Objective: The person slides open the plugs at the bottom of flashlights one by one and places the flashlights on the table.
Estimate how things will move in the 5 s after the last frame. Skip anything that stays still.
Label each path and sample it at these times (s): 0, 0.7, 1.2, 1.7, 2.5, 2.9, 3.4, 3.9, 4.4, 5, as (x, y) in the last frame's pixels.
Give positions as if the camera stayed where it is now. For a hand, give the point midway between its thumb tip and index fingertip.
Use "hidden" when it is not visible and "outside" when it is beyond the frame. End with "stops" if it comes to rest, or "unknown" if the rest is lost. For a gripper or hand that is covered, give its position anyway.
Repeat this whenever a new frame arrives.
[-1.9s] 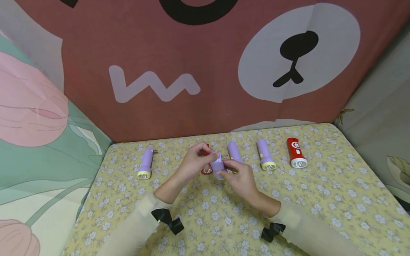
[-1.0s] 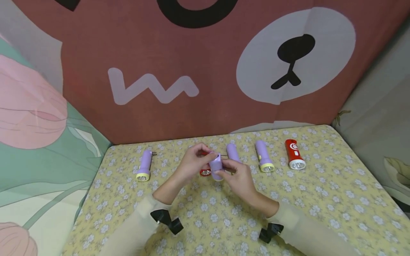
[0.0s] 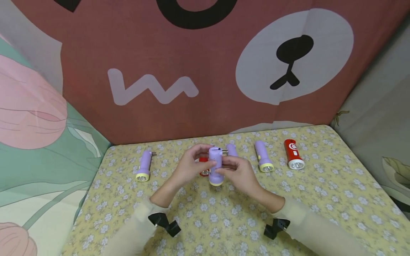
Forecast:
purple flashlight with yellow rim: (216, 166) (216, 165) (214, 163) (213, 160) (212, 155) (206, 154) (192, 156) (180, 158) (174, 158) (172, 160)
left hand: (217, 155) (215, 152) (212, 148) (210, 145) (210, 145) (203, 145) (190, 146) (178, 150) (171, 150) (169, 153)
right hand: (217, 166) (218, 165) (219, 168) (219, 171) (218, 165) (211, 163) (196, 163) (182, 165) (176, 164) (174, 165)

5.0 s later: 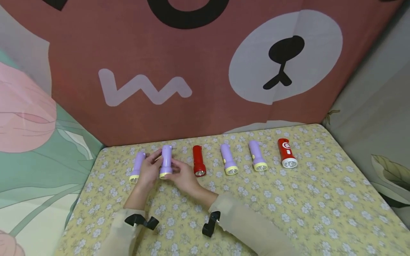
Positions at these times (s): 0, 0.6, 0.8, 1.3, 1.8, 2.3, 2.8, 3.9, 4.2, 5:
right hand: (168, 166) (166, 167) (165, 167) (165, 167) (165, 168) (164, 168) (165, 168) (163, 169) (164, 169) (187, 171)

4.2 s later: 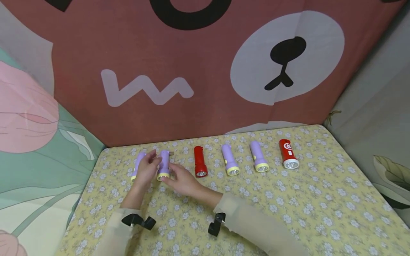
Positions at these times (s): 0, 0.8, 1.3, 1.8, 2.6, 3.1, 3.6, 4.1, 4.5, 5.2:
left hand: (159, 154) (171, 151) (185, 150) (192, 151) (194, 151) (196, 151) (197, 151) (197, 152) (198, 151) (199, 149)
right hand: (166, 170) (189, 171) (200, 166) (204, 166) (201, 164) stops

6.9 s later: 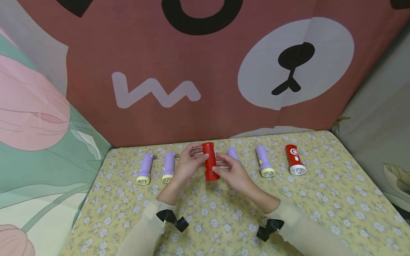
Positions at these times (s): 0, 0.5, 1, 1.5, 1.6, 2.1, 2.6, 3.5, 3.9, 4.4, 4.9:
plain red flashlight: (210, 161) (212, 163) (215, 162) (216, 164) (217, 164) stops
left hand: (208, 150) (211, 150) (214, 152) (217, 154) (217, 154) (217, 156) (217, 154) (217, 153) (216, 154) (218, 155) (219, 156)
right hand: (215, 161) (215, 161) (218, 163) (220, 165) (220, 165) (220, 165) (221, 165) (220, 167) stops

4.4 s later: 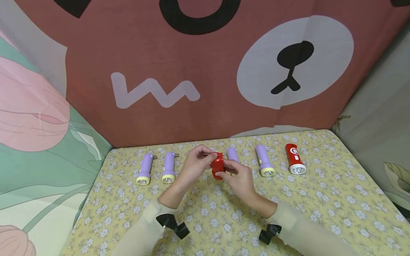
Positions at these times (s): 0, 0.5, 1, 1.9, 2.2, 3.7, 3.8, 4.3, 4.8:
left hand: (217, 155) (218, 156) (219, 156) (217, 151) (216, 151) (214, 147) stops

